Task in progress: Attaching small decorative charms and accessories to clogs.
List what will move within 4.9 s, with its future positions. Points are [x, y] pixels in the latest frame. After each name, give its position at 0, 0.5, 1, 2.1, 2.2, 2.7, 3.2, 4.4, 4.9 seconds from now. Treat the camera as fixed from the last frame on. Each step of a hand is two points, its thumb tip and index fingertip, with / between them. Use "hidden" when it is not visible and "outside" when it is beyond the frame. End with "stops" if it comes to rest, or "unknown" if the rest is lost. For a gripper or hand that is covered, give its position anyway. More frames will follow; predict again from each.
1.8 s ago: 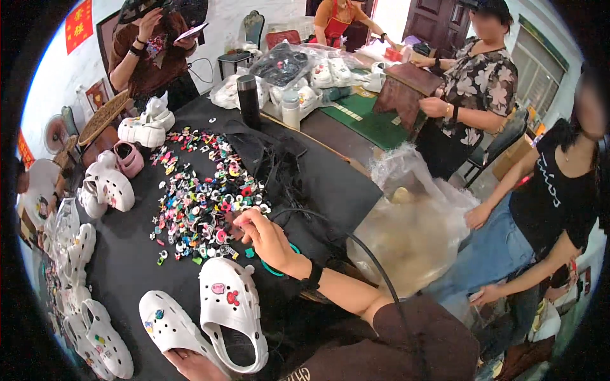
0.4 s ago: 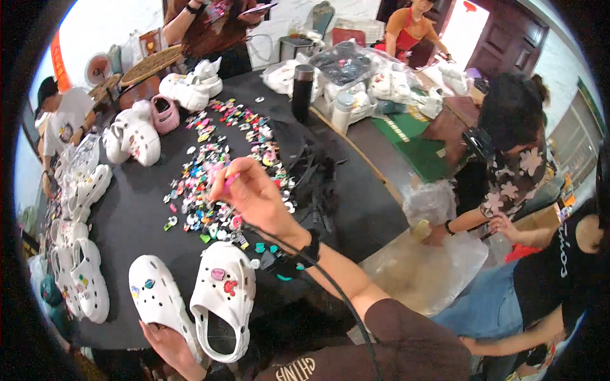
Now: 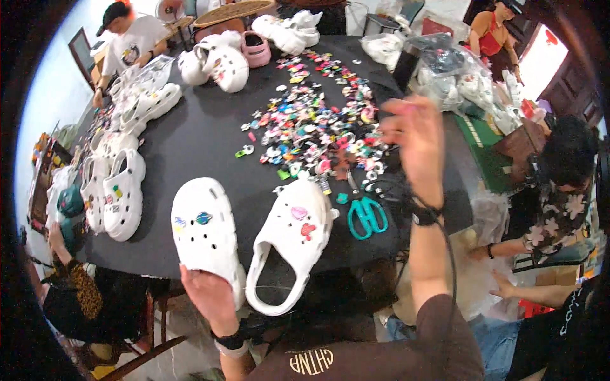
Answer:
white clog with planet charms: [206, 238] [224, 241] [205, 272] [230, 288] [243, 299] [250, 303] [244, 271] [204, 230] [200, 239]
pink charm: [410, 109] [356, 273] [260, 316] [287, 349] [295, 356] [275, 344] [258, 332] [173, 234] [174, 222]
left hand: [179, 274]/[188, 257] [221, 279]/[218, 260] [262, 313]/[256, 297] [280, 304]/[257, 280] [286, 298]/[264, 272] [288, 285]/[269, 253] [256, 305]/[235, 274] [164, 263]/[180, 245] [267, 301]/[263, 263]
right hand: [411, 107]/[406, 102] [345, 277]/[351, 267] [251, 323]/[247, 307] [287, 352]/[283, 318] [294, 360]/[298, 285] [284, 359]/[321, 265] [258, 331]/[317, 246] [326, 268]/[321, 256] [350, 250]/[346, 242]

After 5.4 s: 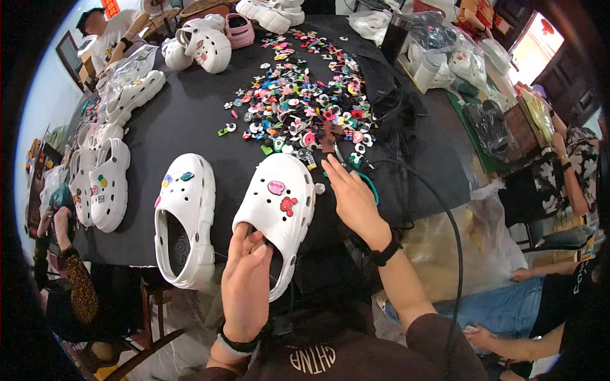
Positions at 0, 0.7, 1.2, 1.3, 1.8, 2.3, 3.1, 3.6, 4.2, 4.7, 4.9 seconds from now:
white clog with pink and red charms: [273, 217] [275, 214] [277, 232] [279, 235] [289, 250] [291, 253] [288, 256] [279, 248] [254, 206] [257, 214] [258, 215]
teal charm: [333, 187] [336, 212] [325, 249] [325, 255] [318, 283] [319, 284] [308, 282] [300, 266] [221, 185] [230, 189] [230, 189]
left hand: [255, 251]/[252, 221] [249, 224]/[272, 210] [303, 276]/[298, 255] [307, 281]/[298, 255] [315, 295]/[303, 267] [314, 293]/[307, 270] [308, 290]/[304, 278] [306, 283]/[293, 260] [240, 227]/[249, 199] [152, 250]/[138, 237] [156, 240]/[155, 230]
right hand: [342, 190]/[328, 165] [337, 212]/[338, 205] [328, 250]/[330, 240] [326, 257]/[328, 248] [318, 285]/[325, 275] [318, 287]/[328, 278] [311, 279]/[370, 233] [301, 259]/[360, 212] [310, 228]/[308, 204] [314, 247]/[308, 233] [290, 261]/[301, 219]

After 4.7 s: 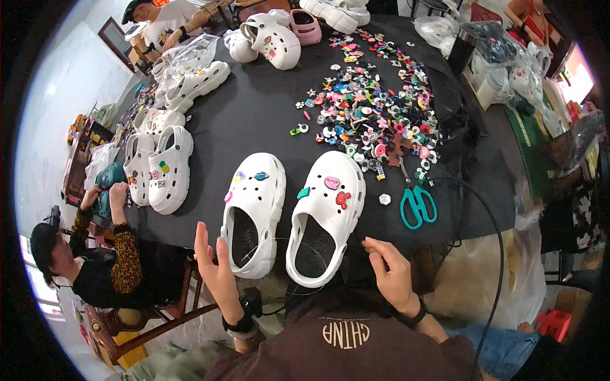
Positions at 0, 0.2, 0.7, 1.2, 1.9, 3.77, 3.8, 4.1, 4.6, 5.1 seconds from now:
white clog with planet charms: [254, 213] [256, 214] [300, 226] [316, 216] [365, 277] [547, 151] [545, 151] [522, 121] stops
white clog with pink and red charms: [325, 217] [327, 218] [353, 213] [359, 206] [414, 220] [544, 190] [543, 187] [533, 167] stops
pink charm: [229, 197] [229, 197] [271, 225] [304, 261] [366, 319] hidden hidden hidden hidden hidden
teal charm: [303, 192] [303, 192] [327, 201] [333, 194] hidden hidden hidden hidden hidden hidden
left hand: [217, 240]/[203, 226] [220, 230]/[218, 218] [277, 269]/[267, 240] [339, 232]/[338, 213] [302, 221]/[297, 204] [319, 221]/[321, 214] [322, 220]/[323, 214] [318, 224]/[321, 218] [317, 229]/[316, 221] [149, 134]/[124, 138]
right hand: [372, 254]/[369, 241] [350, 264]/[365, 227] [377, 245]/[378, 208] [318, 262]/[366, 217] [413, 281]/[414, 270] [554, 187]/[558, 192] [555, 183]/[559, 188] [501, 210]/[505, 203] [397, 222]/[390, 218] [368, 216]/[366, 212]

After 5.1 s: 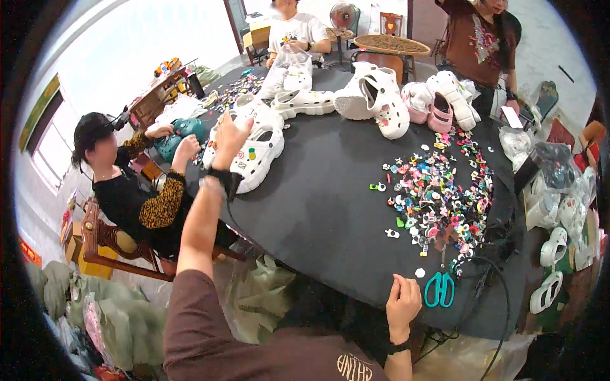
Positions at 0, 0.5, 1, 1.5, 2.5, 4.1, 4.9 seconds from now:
white clog with pineapple and letter charms: [257, 154] [260, 157] [285, 198] [347, 264] [352, 261] stops
white clog with red car charm: [217, 148] [229, 140] [295, 152] [399, 245] stops
teal-handled scissors: [439, 284] [439, 284] [439, 284] [438, 288] [396, 366] [454, 300] [454, 305]
left hand: [251, 120]/[226, 108] [246, 136]/[243, 136] [268, 182]/[274, 173] [369, 274]/[402, 254] [358, 340]/[369, 338] [214, 326]/[193, 327] [341, 349]/[353, 345]
right hand: [397, 281]/[398, 277] [398, 282]/[399, 279] [394, 282]/[395, 277] [436, 300]/[451, 290] [398, 380]/[392, 349] [442, 310]/[458, 295] [367, 343]/[370, 332]

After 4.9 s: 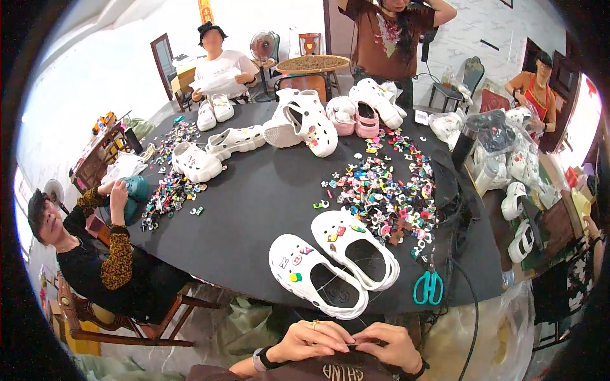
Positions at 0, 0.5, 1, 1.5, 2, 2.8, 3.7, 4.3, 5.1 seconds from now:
white clog with pineapple and letter charms: [316, 276] [316, 276] [316, 276] [316, 276] [316, 276] [301, 275] [276, 271] stops
white clog with red car charm: [355, 250] [355, 250] [355, 250] [355, 250] [355, 250] [347, 266] [324, 265] [325, 265] [336, 282]
yellow and brown charm: [333, 237] [333, 237] hidden hidden hidden [335, 240] [312, 243] [312, 243] [324, 288]
left hand: [333, 358]/[343, 351] [337, 332]/[343, 327] [332, 308]/[337, 286] [323, 315]/[337, 286] [310, 293]/[259, 265] [286, 284]/[280, 248] [319, 321]/[334, 311] [321, 314]/[318, 286] [315, 297]/[328, 287]
right hand: [358, 346]/[356, 335] [470, 336]/[460, 344] [446, 360]/[436, 362] [430, 342]/[430, 344] [390, 291]/[403, 267] [363, 301]/[375, 271] [377, 276]/[374, 266] [331, 288]/[355, 260] [346, 306]/[354, 294]

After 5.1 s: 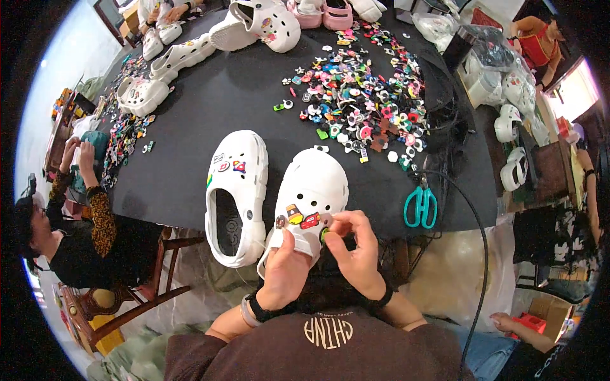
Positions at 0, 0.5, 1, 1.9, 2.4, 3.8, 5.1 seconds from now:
white clog with red car charm: [307, 208] [331, 222] [343, 235] [341, 231] [332, 210] [302, 210] [300, 214]
yellow and brown charm: [295, 214] [344, 256] hidden hidden hidden hidden hidden
left hand: [285, 228]/[301, 210] [330, 271]/[331, 249] [358, 260]/[365, 240] [360, 254]/[360, 240] [336, 232]/[342, 226] [300, 239]/[305, 223] [291, 249]/[282, 231]
right hand: [325, 235]/[333, 218] [332, 266]/[367, 237] [381, 245]/[381, 233] [379, 245]/[382, 241] [359, 232]/[363, 225] [334, 228]/[342, 201] [308, 246]/[341, 207]

